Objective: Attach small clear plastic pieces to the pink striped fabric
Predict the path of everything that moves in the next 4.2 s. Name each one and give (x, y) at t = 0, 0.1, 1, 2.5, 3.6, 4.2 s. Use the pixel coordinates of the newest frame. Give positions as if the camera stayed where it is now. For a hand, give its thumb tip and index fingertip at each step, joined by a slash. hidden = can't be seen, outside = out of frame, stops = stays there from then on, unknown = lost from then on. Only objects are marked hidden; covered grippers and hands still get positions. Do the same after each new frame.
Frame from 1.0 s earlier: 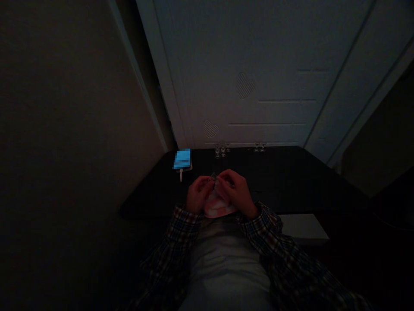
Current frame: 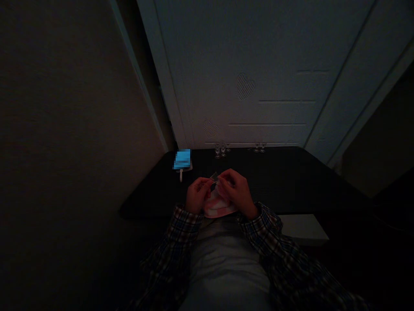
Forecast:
left hand: (212, 181)/(213, 183) (212, 181)/(212, 185) (214, 183)/(209, 176) stops

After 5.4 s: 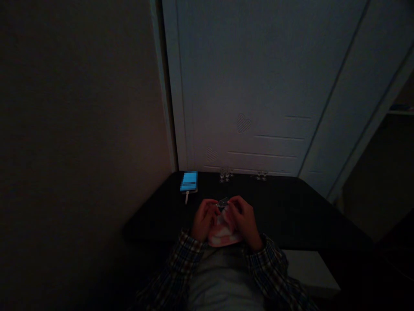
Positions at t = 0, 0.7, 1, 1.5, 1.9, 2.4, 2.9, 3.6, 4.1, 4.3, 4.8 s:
left hand: (215, 205)/(217, 204) (215, 204)/(217, 204) (215, 205)/(217, 204) (215, 205)/(219, 203) (218, 207)/(216, 202) (218, 208)/(218, 203) (218, 210)/(220, 207) (218, 210)/(217, 209) (218, 211)/(221, 211) (218, 210)/(220, 209) (222, 212)/(221, 211)
right hand: (231, 203)/(228, 204) (231, 204)/(228, 205) (231, 204)/(229, 204) (233, 203)/(230, 203) (233, 202)/(230, 200) (231, 202)/(230, 202) (226, 208)/(223, 207) (223, 210)/(222, 209) (222, 212)/(222, 210) (222, 211)/(221, 210) (225, 208)/(224, 208)

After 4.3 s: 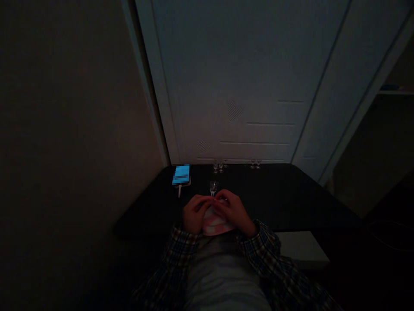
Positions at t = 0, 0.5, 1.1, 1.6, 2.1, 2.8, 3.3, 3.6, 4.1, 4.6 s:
pink and white striped cloth: (216, 220) (217, 221) (216, 221) (217, 220) (222, 217) (221, 216) (221, 216) (220, 216) (212, 208) (212, 203)
small clear stemmed cup: (213, 189) (217, 192) (212, 195) (215, 194) (220, 199) (221, 201) (219, 196) (219, 196) (223, 193) (218, 195)
left hand: (211, 201)/(213, 200) (215, 203)/(215, 201) (211, 203)/(210, 202) (213, 204)/(213, 204) (217, 210)/(219, 210) (218, 210)/(220, 209) (210, 207)/(209, 200) (209, 207)/(209, 207) (196, 197)/(195, 196) (200, 204)/(201, 189)
right hand: (215, 202)/(214, 201) (218, 199)/(217, 199) (217, 200)/(216, 200) (221, 197)/(220, 190) (235, 189)/(231, 186) (226, 197)/(223, 197) (222, 196)/(220, 195) (220, 198)/(219, 197) (225, 194)/(224, 193) (221, 198)/(220, 198)

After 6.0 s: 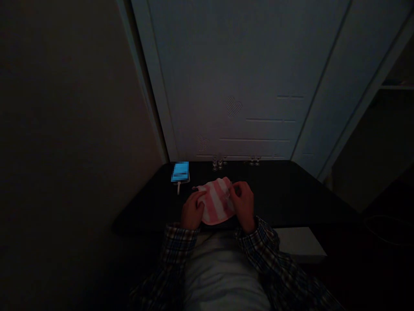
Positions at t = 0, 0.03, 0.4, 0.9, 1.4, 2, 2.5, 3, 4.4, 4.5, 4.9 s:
small clear stemmed cup: (228, 194) (228, 194) (219, 191) (214, 197) (213, 194) (210, 193) (220, 192) (215, 192) stops
left hand: (202, 203)/(208, 193) (203, 203)/(208, 193) (207, 201)/(208, 191) (208, 199)/(202, 183) (207, 198)/(205, 186) (210, 200)/(203, 184) (207, 198)/(201, 185) (212, 201)/(207, 187) (208, 196)/(205, 191) stops
right hand: (233, 186)/(231, 190) (232, 186)/(231, 189) (219, 196)/(219, 185) (214, 204)/(213, 202) (214, 200)/(214, 202) (214, 199)/(212, 202) (221, 193)/(218, 191) (217, 196)/(217, 187) (218, 195)/(216, 189) (217, 194)/(218, 192) (218, 192)/(218, 194)

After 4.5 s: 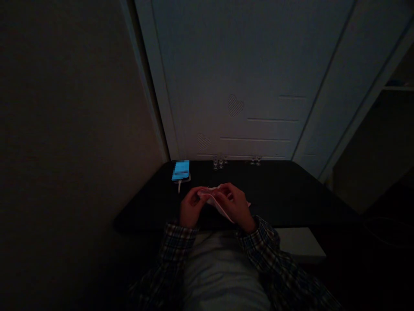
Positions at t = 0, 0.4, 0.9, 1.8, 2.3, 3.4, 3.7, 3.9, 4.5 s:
pink and white striped cloth: (219, 202) (219, 202) (220, 203) (222, 206) (222, 206) (219, 213) (218, 215) (216, 215) (214, 211)
left hand: (209, 196)/(206, 190) (209, 195)/(205, 189) (208, 195)/(204, 188) (211, 198)/(207, 190) (208, 196)/(211, 193) (213, 204)/(213, 193) (211, 199)/(212, 193) (211, 198)/(212, 191) (196, 190)/(206, 190)

